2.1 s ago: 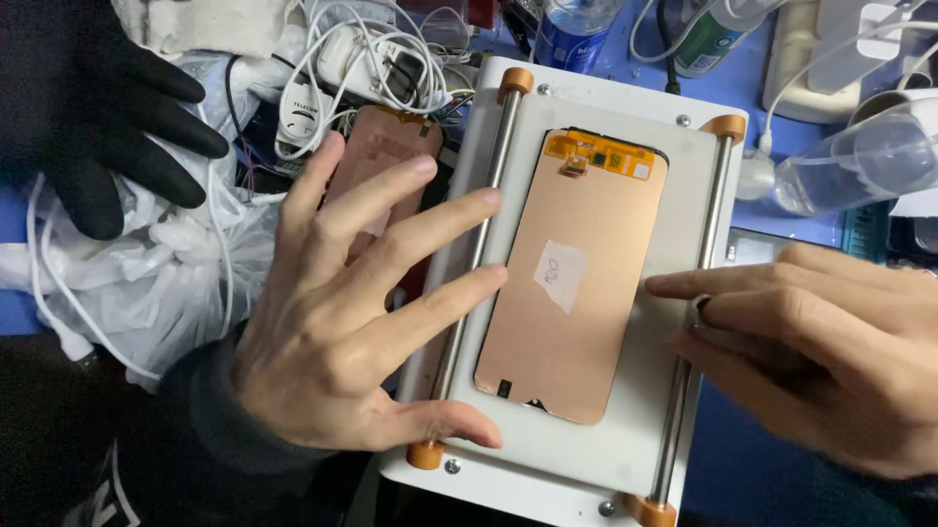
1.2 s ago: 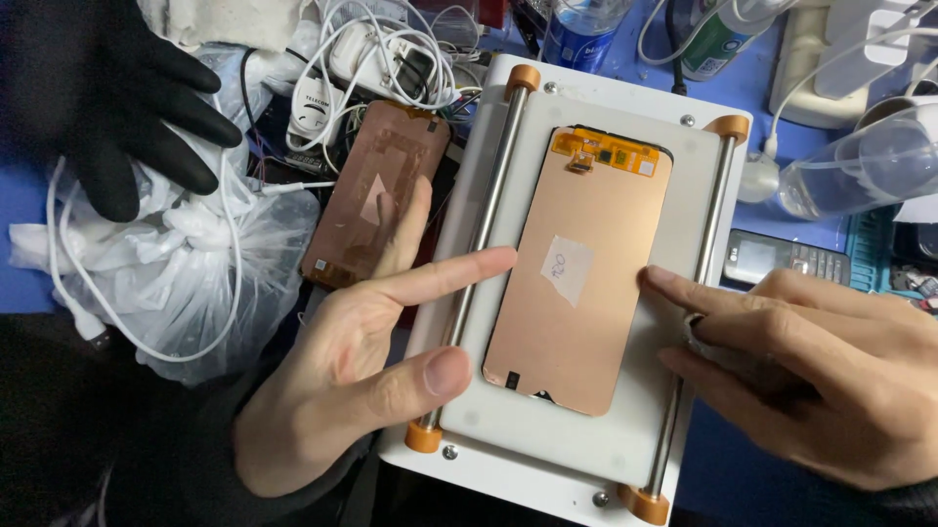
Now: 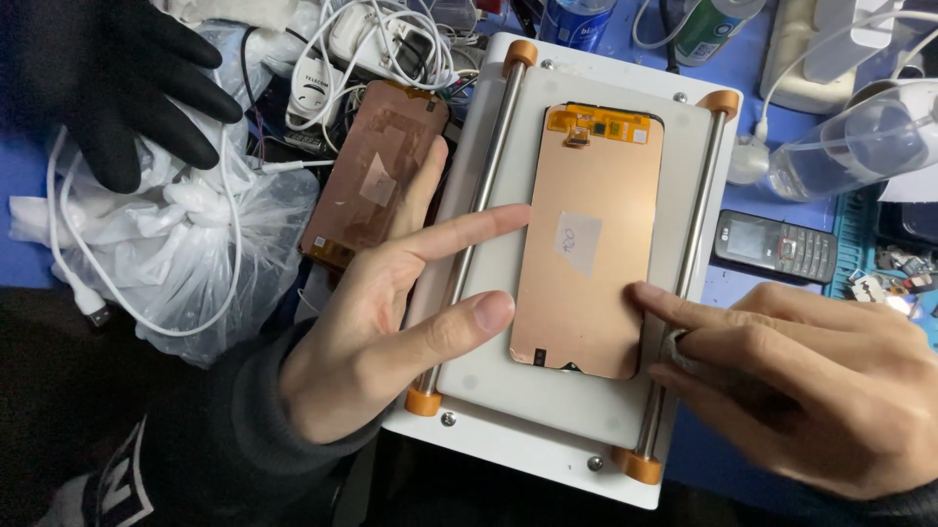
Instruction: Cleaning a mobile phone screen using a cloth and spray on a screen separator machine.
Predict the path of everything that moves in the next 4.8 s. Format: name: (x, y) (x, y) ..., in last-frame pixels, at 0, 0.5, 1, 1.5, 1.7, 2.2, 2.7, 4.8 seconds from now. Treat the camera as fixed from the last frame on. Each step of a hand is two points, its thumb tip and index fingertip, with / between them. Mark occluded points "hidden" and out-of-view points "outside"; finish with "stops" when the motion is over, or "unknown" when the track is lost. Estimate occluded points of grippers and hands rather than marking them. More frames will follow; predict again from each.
copper-backed phone screen with orange flex board: (588, 240) (595, 235) (590, 226) (593, 238) (591, 240) (592, 251) (590, 255) (581, 260)
grey cleaning cloth: (721, 373) (802, 429) (829, 459) (823, 485) (814, 486) (840, 456) (820, 418) hidden
left hand: (496, 319)/(528, 220) (494, 337)/(519, 223) (504, 389)/(522, 270) (479, 402)/(513, 296) (477, 409)/(513, 301) (460, 428)/(505, 328) (495, 349)/(523, 257) (420, 454)/(418, 333)
right hand: (677, 365)/(692, 342) (787, 352)/(792, 365) (810, 338)/(799, 373) (781, 363)/(776, 415) (772, 378)/(770, 410) (791, 345)/(789, 382) (793, 299)/(798, 340) unknown

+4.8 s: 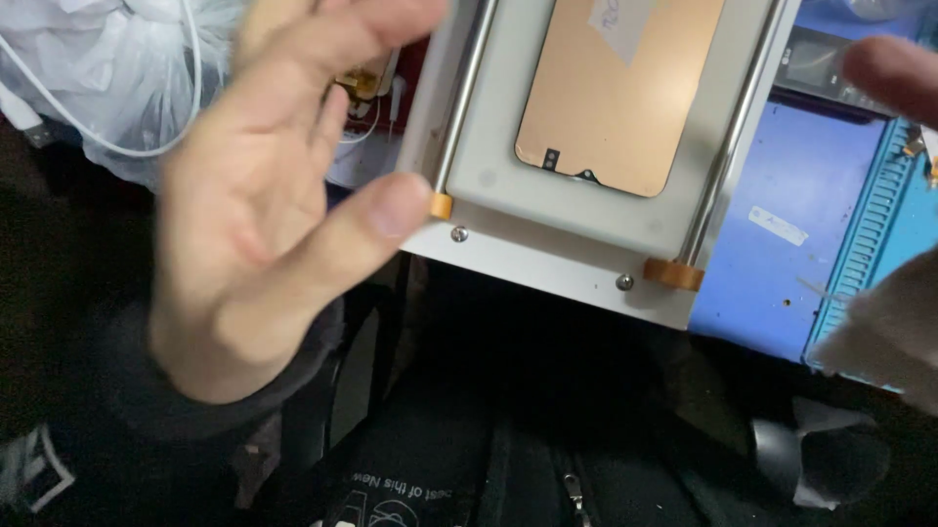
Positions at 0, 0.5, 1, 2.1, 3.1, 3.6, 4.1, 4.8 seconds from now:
grey cleaning cloth: hidden hidden (823, 381) (768, 81) (755, 92) (790, 163) (810, 204) (891, 69)
left hand: (406, 206)/(401, 53) (494, 377)/(521, 360) (549, 347)/(578, 329) (564, 350)/(587, 326) (488, 416)/(514, 399) (438, 253)/(463, 112) (465, 175)/(511, 114) (636, 222)/(646, 9)

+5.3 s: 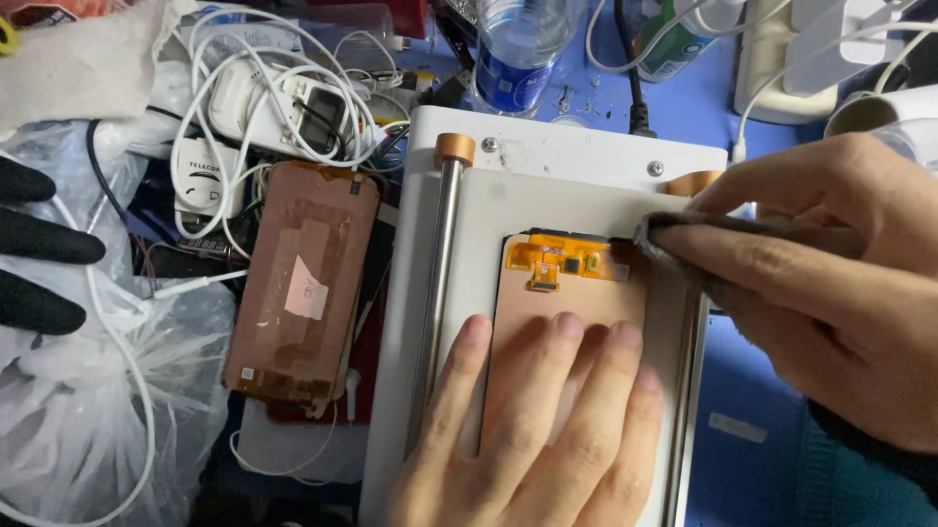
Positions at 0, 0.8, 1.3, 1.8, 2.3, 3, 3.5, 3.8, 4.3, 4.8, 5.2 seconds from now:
grey cleaning cloth: (718, 246) (708, 251) (757, 253) (789, 208) (713, 200) (825, 241) (751, 287) (681, 345) (814, 286) (762, 275) (721, 478)
left hand: (629, 423)/(637, 375) (599, 416)/(614, 365) (615, 434)/(626, 357) (614, 433)/(622, 367) (618, 431)/(612, 364) (627, 507)/(625, 399) outside outside outside outside outside
right hand: (692, 258)/(662, 228) (688, 258)/(656, 227) (755, 242)/(740, 210) (748, 238)/(728, 233) (718, 216)/(649, 169) (799, 249)/(793, 230) (742, 298)/(679, 286) (718, 368)/(654, 345) (787, 328)/(737, 280) (738, 267)/(702, 274) (755, 513)/(664, 483)

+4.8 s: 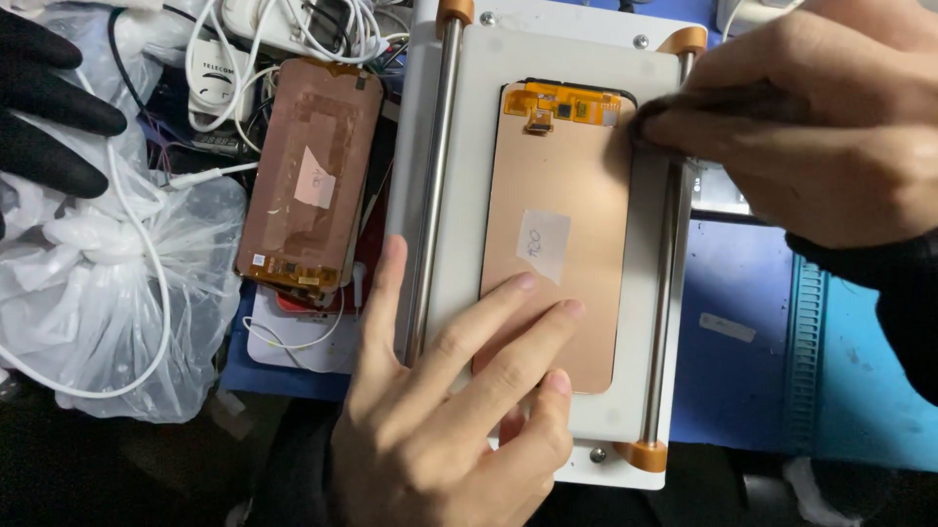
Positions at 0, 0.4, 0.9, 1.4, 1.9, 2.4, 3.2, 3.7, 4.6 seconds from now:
grey cleaning cloth: (718, 108) (692, 309) (692, 224) (685, 377) (763, 333) (607, 379) (622, 350) (646, 341) (655, 347)
left hand: (556, 381)/(537, 404) (565, 368)/(526, 411) (545, 356)/(532, 383) (566, 393)/(527, 402) (453, 400)/(510, 363) (436, 395)/(504, 324) (444, 384)/(517, 316) (442, 385)/(510, 319) (427, 389)/(504, 323)
right hand: (699, 111)/(665, 112) (727, 345)/(639, 312) (675, 248)/(657, 239) (715, 423)/(634, 387) (764, 355)/(732, 328) (634, 413)/(549, 385) (644, 391)/(555, 356) (650, 399)/(581, 335) (647, 402)/(583, 350)

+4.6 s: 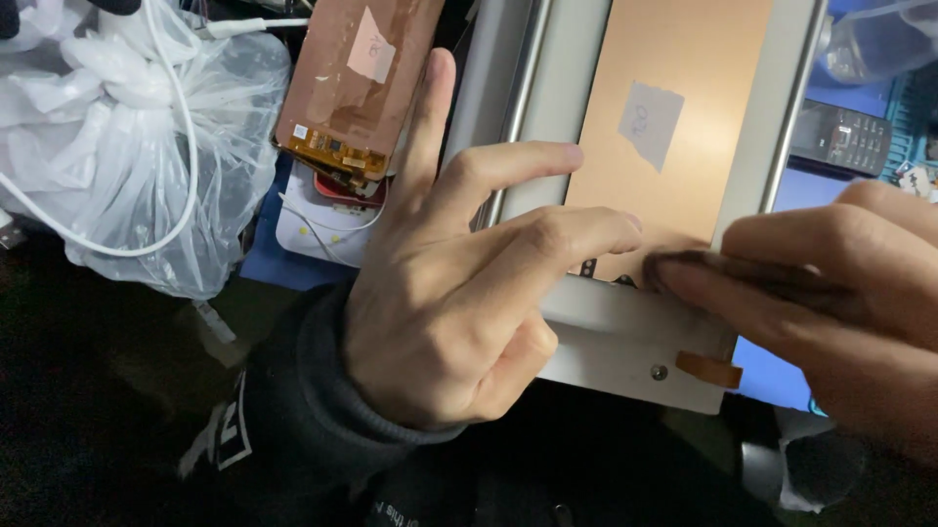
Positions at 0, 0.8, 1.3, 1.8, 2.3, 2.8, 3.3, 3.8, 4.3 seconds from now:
grey cleaning cloth: (740, 275) (636, 290) (628, 291) (658, 287) (667, 302) (810, 284) (830, 268) (751, 236) (655, 198)
left hand: (499, 293)/(609, 214) (514, 298)/(612, 201) (513, 300)/(620, 204) (500, 303)/(625, 208) (511, 294)/(612, 223) (628, 316)/(620, 300) (631, 326)/(621, 307) (594, 288)/(601, 289) (633, 314)/(641, 257)
right hand: (715, 338)/(663, 272) (648, 330)/(559, 284) (690, 378)/(558, 278) (707, 346)/(617, 300) (733, 378)/(683, 337) (766, 312)/(766, 314) (775, 288)/(763, 285) unknown

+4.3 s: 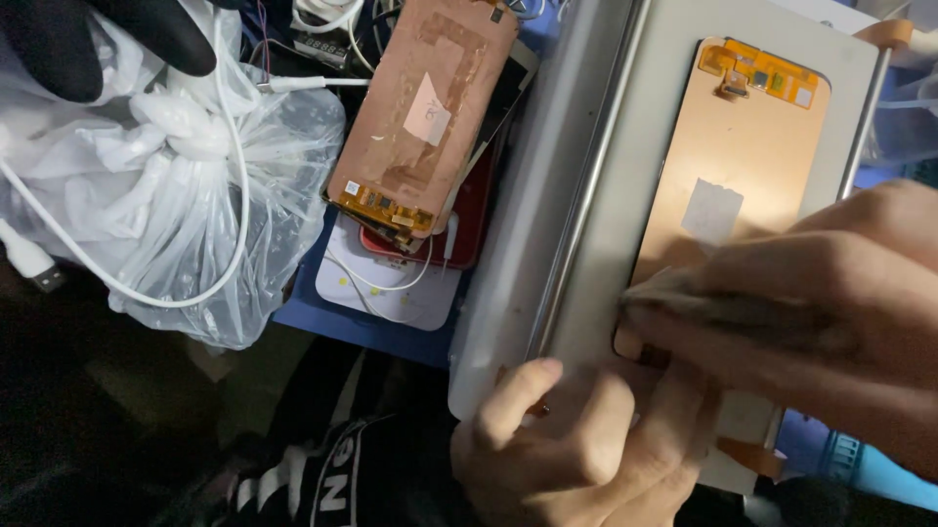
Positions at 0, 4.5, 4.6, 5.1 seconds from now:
grey cleaning cloth: (718, 310) outside (923, 263) (776, 354)
left hand: (691, 430)/(700, 369) (724, 462)/(706, 396) (724, 445)/(725, 385) (742, 439)/(728, 369)
right hand: (677, 396)/(639, 324) (571, 348)/(626, 380) (583, 375)/(614, 375) (793, 403)/(739, 362)

